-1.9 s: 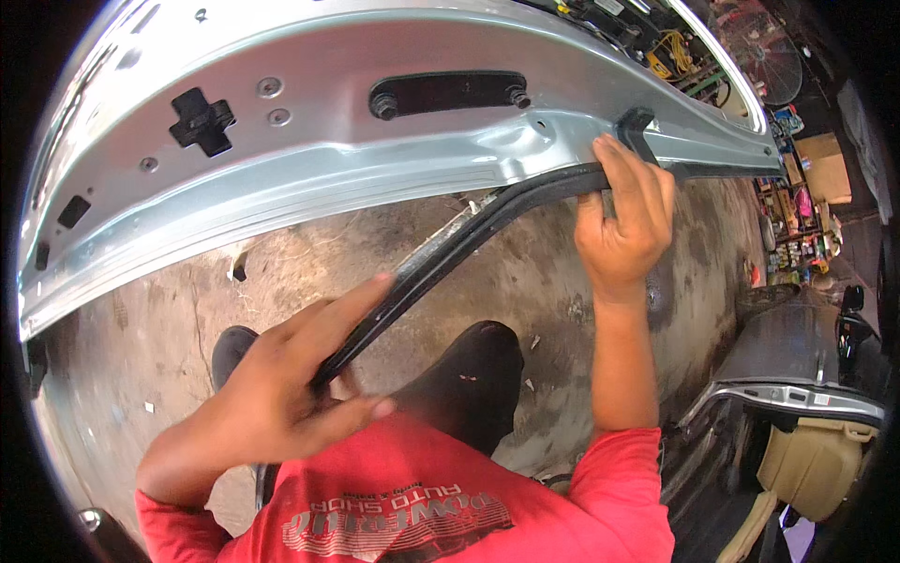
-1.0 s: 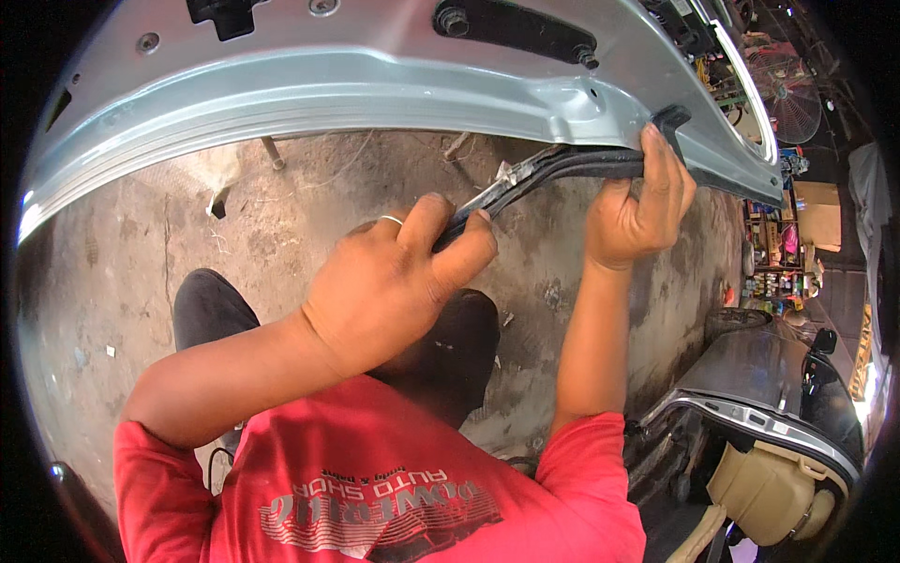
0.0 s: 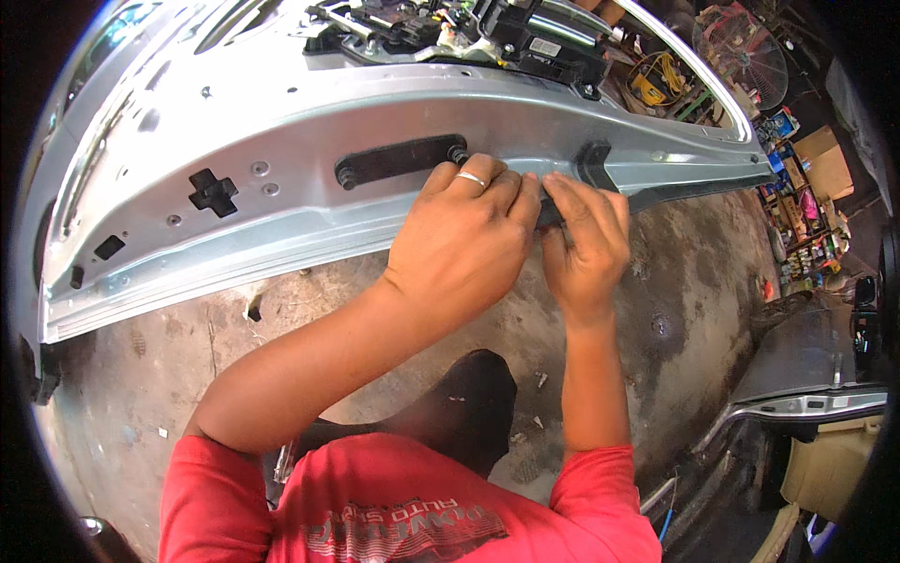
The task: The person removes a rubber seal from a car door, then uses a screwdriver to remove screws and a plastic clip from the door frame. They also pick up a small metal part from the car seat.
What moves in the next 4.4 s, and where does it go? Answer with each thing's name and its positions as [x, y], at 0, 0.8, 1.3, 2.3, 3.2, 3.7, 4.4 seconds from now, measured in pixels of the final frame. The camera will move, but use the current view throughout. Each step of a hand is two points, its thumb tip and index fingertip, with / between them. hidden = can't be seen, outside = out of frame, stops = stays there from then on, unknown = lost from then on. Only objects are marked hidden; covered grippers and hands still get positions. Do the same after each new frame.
black rubber door seal: [548, 214] [526, 208] [498, 195] stops
strip of whitish masking tape: hidden hidden [513, 196] [468, 186] [463, 200] [378, 288] [539, 205]
left hand: [513, 228]/[525, 181] [502, 222]/[521, 176] [492, 214]/[522, 170] [504, 206]/[522, 164] stops
right hand: [554, 218]/[549, 178] [507, 234]/[506, 217] [499, 197]/[495, 187] [470, 206]/[462, 202] [460, 219]/[451, 224] [413, 299]/[412, 296] [550, 208]/[536, 195]

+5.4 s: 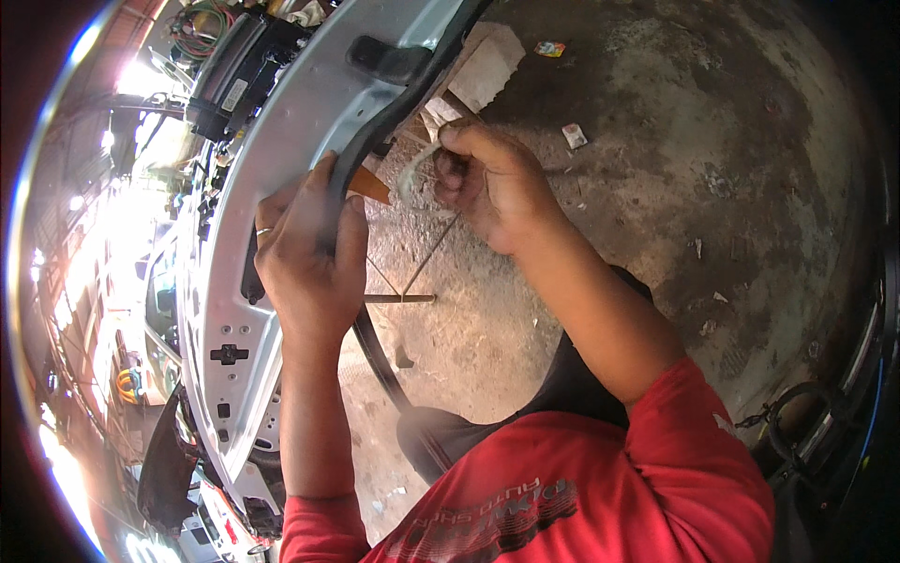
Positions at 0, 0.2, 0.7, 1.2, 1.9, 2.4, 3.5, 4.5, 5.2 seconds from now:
black rubber door seal: [337, 190] [336, 187] [339, 187] [346, 227] [371, 309] [361, 316] [369, 310] [357, 294] [347, 287]
strip of whitish masking tape: [413, 169] [372, 191] [507, 131] [488, 173] hidden hidden hidden hidden hidden
left hand: [347, 203]/[326, 158] [346, 206]/[326, 161] [350, 203]/[329, 156] [380, 222]/[301, 148] [389, 384]/[352, 342] [378, 389]/[347, 347] [381, 390]/[355, 346] [362, 356]/[297, 326] [363, 327]/[298, 300]
right hand: [442, 136]/[435, 144] [400, 154]/[393, 167] [531, 102]/[520, 106] [515, 206]/[510, 201] [421, 200]/[360, 187] [378, 237]/[349, 228] [390, 215]/[353, 221] [384, 215]/[352, 211] [369, 246]/[335, 233]

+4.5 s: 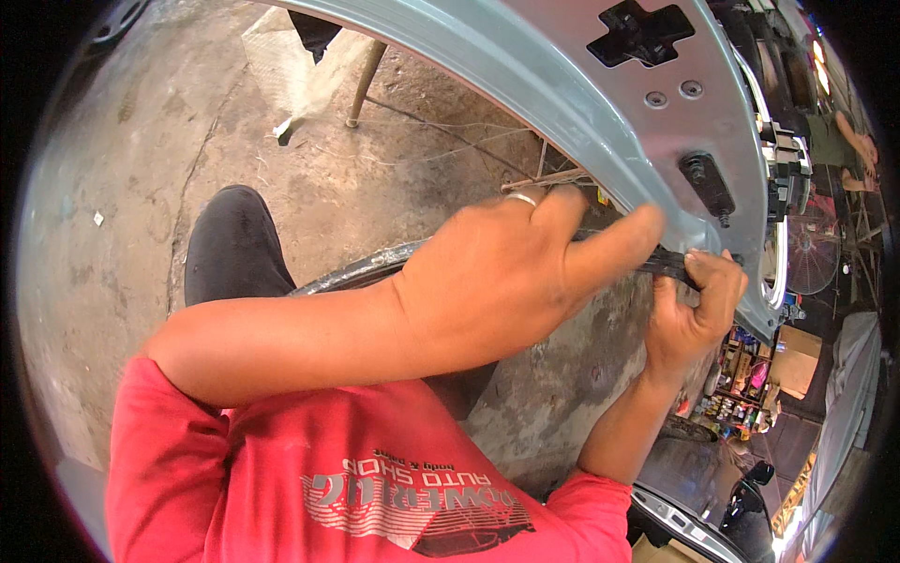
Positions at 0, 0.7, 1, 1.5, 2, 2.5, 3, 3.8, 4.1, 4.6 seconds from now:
black rubber door seal: [619, 251] [633, 248] [629, 244] [611, 227] [615, 221] [642, 227] [650, 216] [644, 192] [673, 243] [655, 270]
left hand: [569, 277]/[631, 200] [595, 267]/[632, 178] [592, 268]/[633, 182] [563, 240]/[621, 162] [566, 234]/[609, 170] [613, 227]/[658, 184] [634, 213]/[674, 205] [623, 194]/[661, 186] [629, 207]/[687, 215] [626, 244]/[672, 240]
right hand: [662, 268]/[685, 267] [651, 263]/[677, 246] [651, 259]/[671, 244] [651, 255]/[664, 238] [637, 253]/[664, 240] [645, 244]/[673, 230] [661, 271]/[661, 245] [668, 248]/[670, 233] [695, 276]/[693, 251] [685, 308]/[673, 275]

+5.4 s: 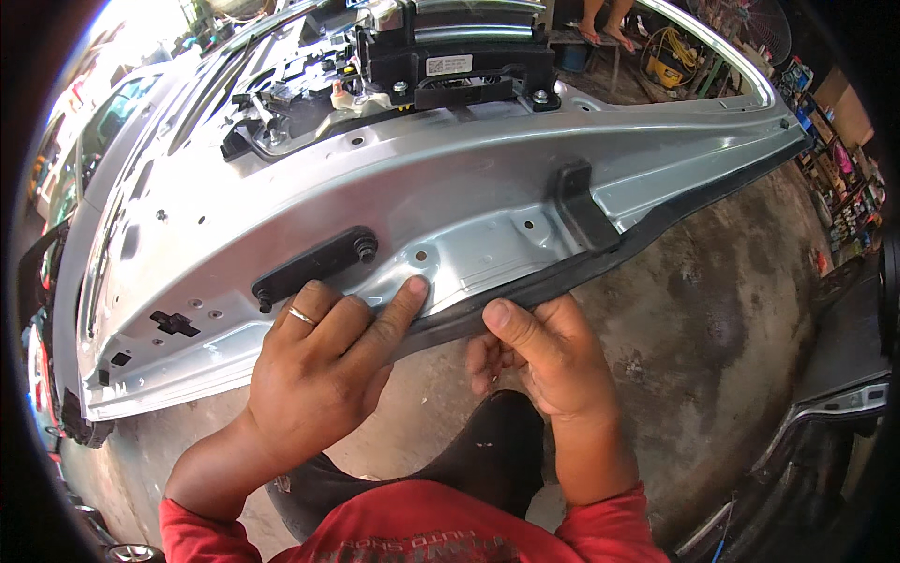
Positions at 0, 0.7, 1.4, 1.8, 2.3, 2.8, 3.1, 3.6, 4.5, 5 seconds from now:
black rubber door seal: [443, 324] [435, 327] [457, 323] [423, 327] [429, 313] [411, 312] [398, 312] [401, 275] [396, 265] [419, 305]
left hand: [371, 354]/[410, 287] [404, 365]/[423, 274] [410, 363]/[422, 309] [433, 350]/[428, 257] [448, 332]/[439, 238] [415, 325]/[426, 237] [415, 332]/[403, 241] [395, 314]/[380, 230] [407, 309]/[363, 313] [438, 326]/[361, 345]
right hand: [496, 299]/[468, 304] [493, 298]/[470, 315] [507, 312]/[475, 318] [492, 286]/[478, 341] [630, 561]/[604, 530] [547, 523]/[495, 458] [635, 544]/[586, 503] [460, 307]/[463, 297] [405, 337]/[409, 291] [412, 408]/[457, 316]

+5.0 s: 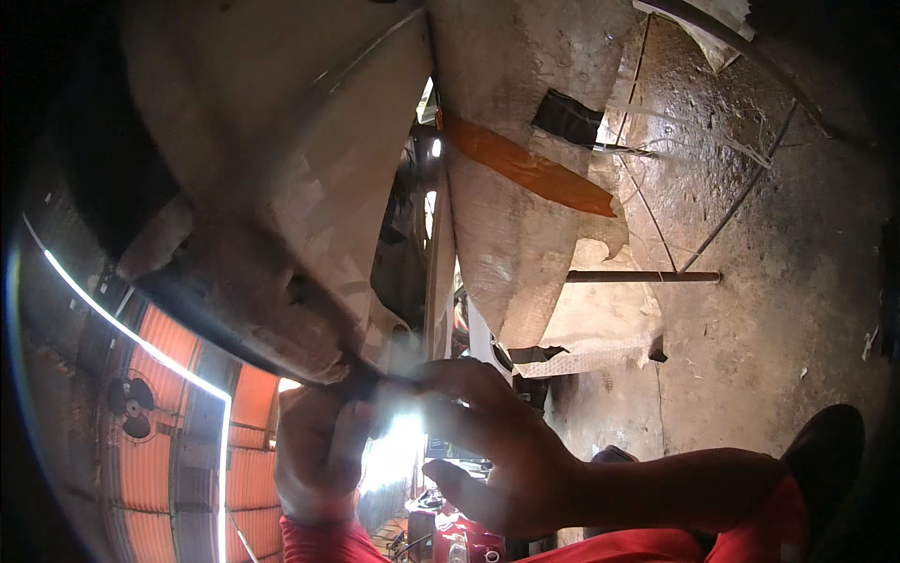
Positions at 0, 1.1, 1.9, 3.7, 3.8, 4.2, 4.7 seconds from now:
black rubber door seal: [359, 380] [344, 395] [365, 376] [367, 396] [364, 396] [354, 401] [369, 400]
left hand: [360, 398]/[383, 400] [365, 413]/[371, 384] [376, 394]/[393, 374] [391, 421]/[379, 370] [392, 419]/[377, 372] [381, 425]/[376, 388] [391, 418]/[368, 380]
right hand: [439, 456]/[393, 386] [441, 480]/[393, 389] [392, 392]/[386, 328] [435, 436]/[431, 412] [436, 442]/[431, 420] [426, 436]/[421, 405] [435, 434]/[437, 407]

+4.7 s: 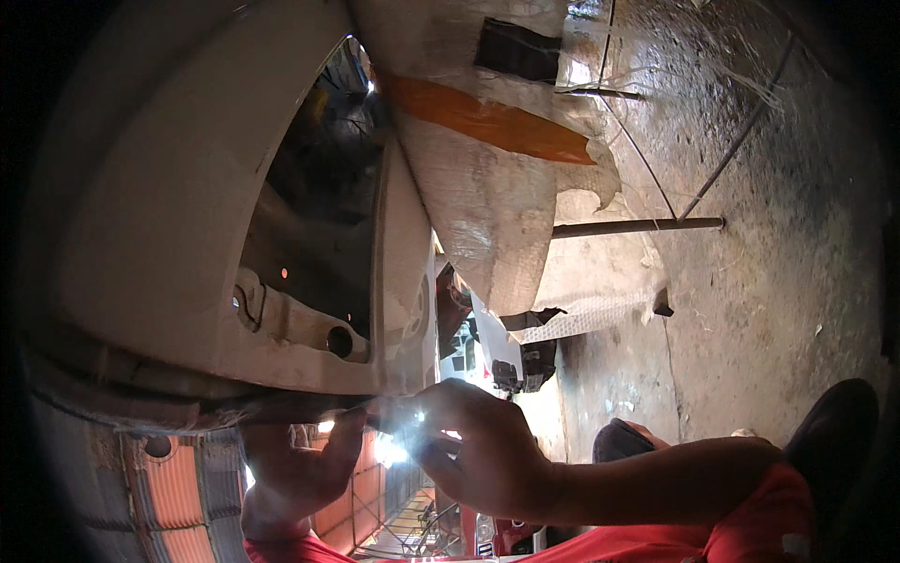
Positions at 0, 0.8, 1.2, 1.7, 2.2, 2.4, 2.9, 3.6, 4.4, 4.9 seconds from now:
black rubber door seal: [330, 408] [343, 414] [352, 388] [444, 357] [445, 368] [420, 371] [413, 376] [404, 384] [437, 384] [445, 384]
left hand: [357, 424]/[326, 387] [369, 420]/[356, 387] [385, 410]/[370, 369] [429, 384]/[405, 351] [439, 393]/[396, 363] [449, 389]/[412, 369] [455, 402]/[428, 374] [436, 402]/[422, 375] [459, 412]/[435, 385] [462, 404]/[438, 384]
right hand: [406, 437]/[405, 408] [397, 419]/[409, 359] [390, 411]/[407, 367] [449, 385]/[441, 354] [474, 369]/[469, 358] [407, 443]/[383, 426] [410, 391]/[400, 358] [409, 388]/[398, 356] [452, 381]/[408, 353] [465, 392]/[432, 369]

